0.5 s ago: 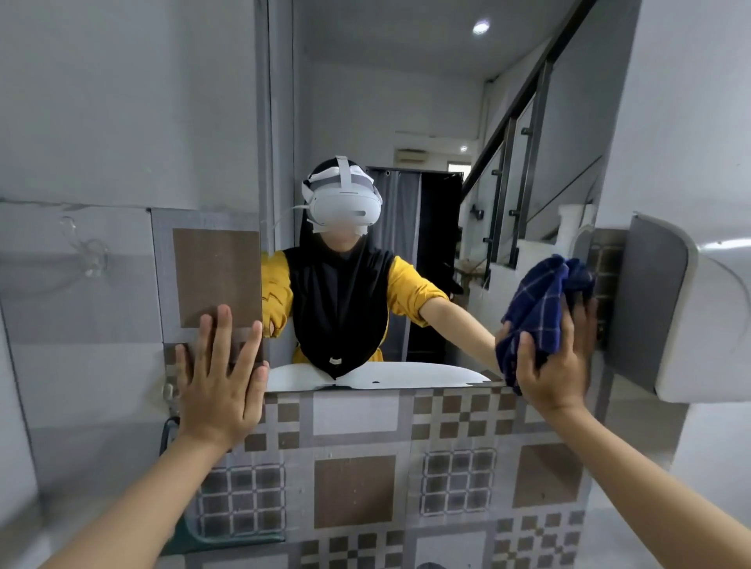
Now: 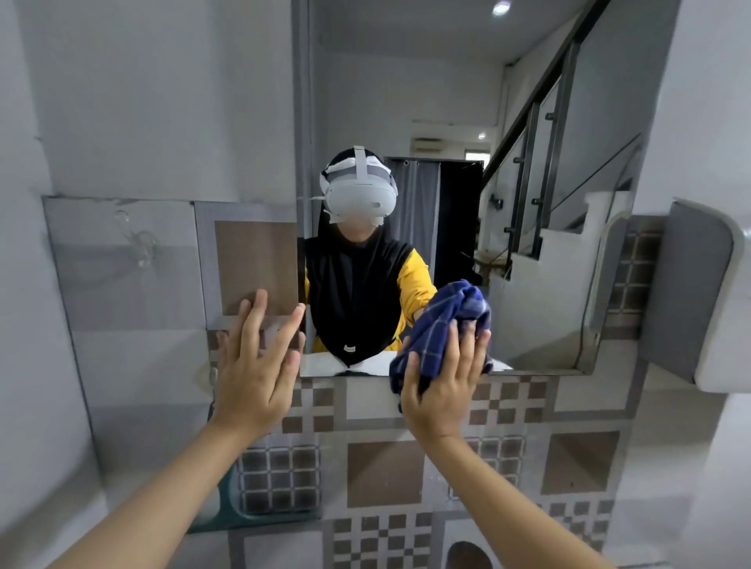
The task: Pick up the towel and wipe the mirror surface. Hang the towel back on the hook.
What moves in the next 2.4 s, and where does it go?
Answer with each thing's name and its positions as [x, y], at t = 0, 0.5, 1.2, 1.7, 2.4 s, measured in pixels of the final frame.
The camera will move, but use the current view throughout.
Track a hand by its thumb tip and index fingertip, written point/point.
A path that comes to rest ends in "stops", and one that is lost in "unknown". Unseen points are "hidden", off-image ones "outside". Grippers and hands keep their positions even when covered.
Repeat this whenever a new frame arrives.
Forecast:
blue plaid towel: [441, 333] [291, 345] [173, 414] [132, 279] [152, 304]
left hand: [292, 346]/[296, 307] [239, 311]/[279, 297] [145, 340]/[143, 321] [79, 209]/[98, 191] [106, 242]/[121, 224]
right hand: [416, 348]/[452, 319] [278, 365]/[287, 315] [194, 344]/[191, 322] [150, 214]/[153, 184] [161, 246]/[170, 232]

